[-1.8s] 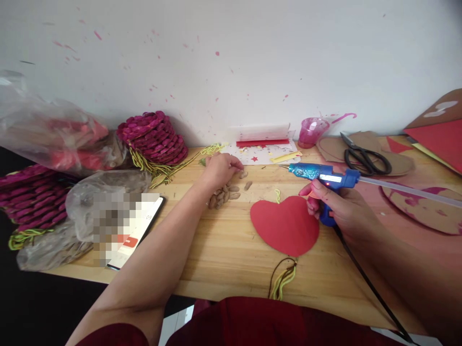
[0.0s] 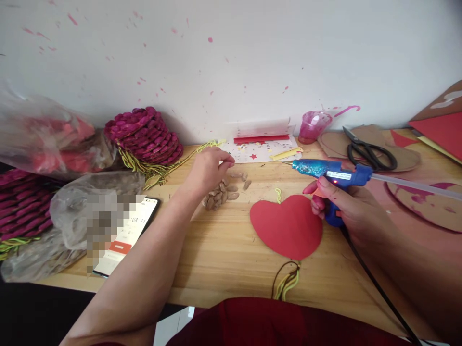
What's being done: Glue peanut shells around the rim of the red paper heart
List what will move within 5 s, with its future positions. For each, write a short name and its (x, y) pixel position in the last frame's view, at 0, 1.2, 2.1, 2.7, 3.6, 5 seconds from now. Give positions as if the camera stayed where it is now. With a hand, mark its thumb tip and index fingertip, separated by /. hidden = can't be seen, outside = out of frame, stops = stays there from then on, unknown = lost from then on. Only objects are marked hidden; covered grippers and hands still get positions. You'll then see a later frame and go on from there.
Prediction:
blue hot glue gun: (334, 174) (381, 169) (354, 195) (350, 195) (348, 193) (340, 200)
pale peanut shell half: (232, 164) (262, 155) (283, 180) (280, 180) (282, 181) (273, 173)
left hand: (231, 163)/(235, 165) (260, 160)/(250, 160) (277, 181)/(269, 179) (275, 181)/(268, 178) (278, 183)/(268, 181) (268, 174)/(263, 173)
right hand: (314, 177)/(309, 192) (357, 173)/(330, 188) (338, 207)/(319, 217) (329, 208)/(327, 224) (329, 206)/(320, 220) (324, 215)/(319, 227)

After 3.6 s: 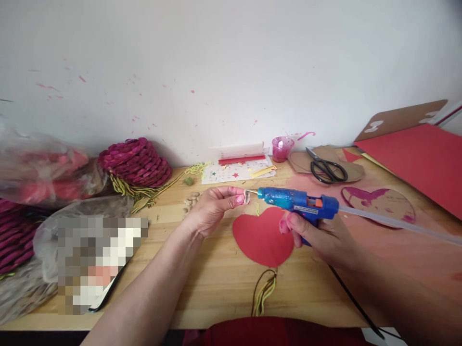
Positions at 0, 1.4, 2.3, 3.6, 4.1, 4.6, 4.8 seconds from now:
blue hot glue gun: (300, 203) (296, 209) (296, 209) (295, 208) (307, 182) (303, 184) (295, 188)
pale peanut shell half: (247, 197) (240, 190) (241, 190) (240, 191) (254, 203) (263, 216) (262, 215)
left hand: (248, 199)/(243, 197) (239, 192)/(238, 190) (240, 191)/(238, 190) (239, 192)/(237, 191) (256, 205)/(252, 202) (257, 216)/(260, 216) (257, 215)/(259, 215)
right hand: (286, 214)/(286, 227) (285, 222)/(286, 233) (283, 221)/(289, 236) (283, 220)/(288, 234) (294, 184)/(287, 199) (290, 187)/(282, 199) (285, 189)/(281, 204)

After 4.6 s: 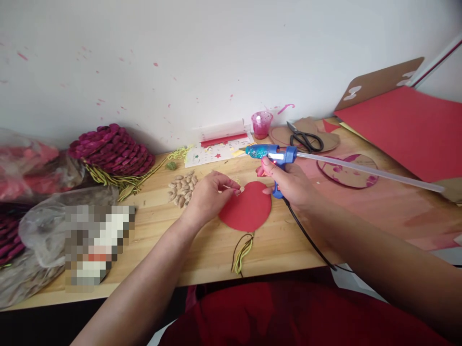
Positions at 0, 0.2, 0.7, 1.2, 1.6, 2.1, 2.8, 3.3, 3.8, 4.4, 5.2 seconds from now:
blue hot glue gun: (274, 155) (268, 159) (278, 163) (281, 165) (278, 166) (279, 167) (277, 166) stops
pale peanut shell half: (241, 189) (241, 189) (247, 191) (251, 190) (250, 189) (250, 189) (246, 189) (248, 189) (249, 190) (249, 190) (245, 190)
left hand: (236, 190)/(239, 190) (236, 189)/(238, 189) (238, 190)/(244, 191) (243, 191)/(247, 192) (244, 190)/(246, 192) (245, 190)/(246, 192) (237, 188)/(246, 186) (241, 190)/(246, 189) (244, 191)/(248, 192) (243, 191)/(248, 195) (236, 190)/(245, 184)
right hand: (260, 158)/(258, 172) (257, 160)/(257, 177) (266, 163)/(265, 178) (270, 166)/(266, 181) (269, 167)/(264, 181) (268, 170)/(264, 184) (266, 171)/(262, 184) (266, 168)/(264, 183) (267, 166)/(264, 183) (267, 168)/(263, 182) (265, 171)/(262, 184)

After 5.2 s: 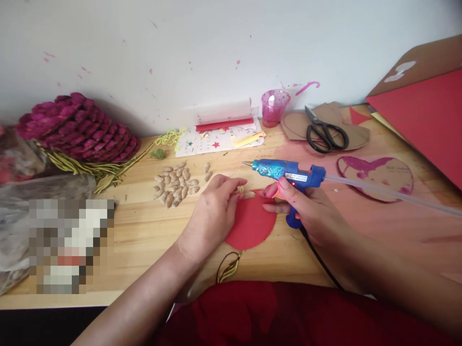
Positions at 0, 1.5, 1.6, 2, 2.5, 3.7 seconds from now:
left hand: (236, 194)/(248, 186) (243, 216)/(249, 195) (244, 216)/(250, 194) (175, 182)/(171, 199) (141, 148)/(153, 156) (154, 156)/(160, 168)

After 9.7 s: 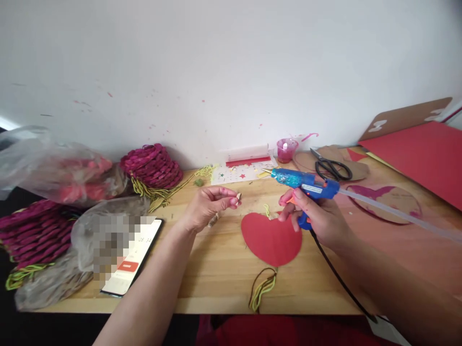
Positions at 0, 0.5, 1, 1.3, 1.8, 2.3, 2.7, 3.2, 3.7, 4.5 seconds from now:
blue hot glue gun: (308, 185) (311, 182) (319, 188) (312, 197) (304, 202) (303, 202) stops
peanut shell half with dark inside: (238, 197) (237, 211) (241, 185) (251, 187) (249, 192) stops
left hand: (238, 200)/(235, 196) (233, 209)/(236, 213) (243, 189)/(238, 187) (252, 192)/(248, 191) (248, 194)/(245, 192) stops
right hand: (292, 188)/(286, 199) (297, 188)/(291, 199) (306, 193)/(292, 204) (302, 206)/(289, 214) (292, 211)/(286, 221) (291, 211)/(285, 222) stops

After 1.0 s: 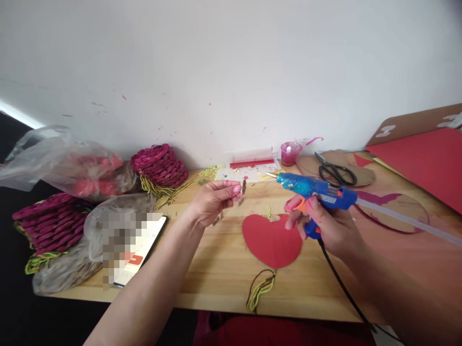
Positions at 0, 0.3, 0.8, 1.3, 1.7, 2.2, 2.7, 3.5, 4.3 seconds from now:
blue hot glue gun: (319, 192) (313, 201) (304, 206) (303, 206) stops
peanut shell half with dark inside: (243, 187) (253, 189) (250, 194) stops
left hand: (245, 191)/(240, 189) (254, 194)/(250, 193) (249, 196)/(248, 194) stops
right hand: (306, 197)/(293, 207) (302, 210)/(289, 217) (292, 215)/(287, 225) (291, 214)/(286, 225) (290, 214)/(288, 226) (289, 214)/(287, 226) (290, 212)/(287, 223) (290, 211)/(288, 225) (288, 213)/(290, 228)

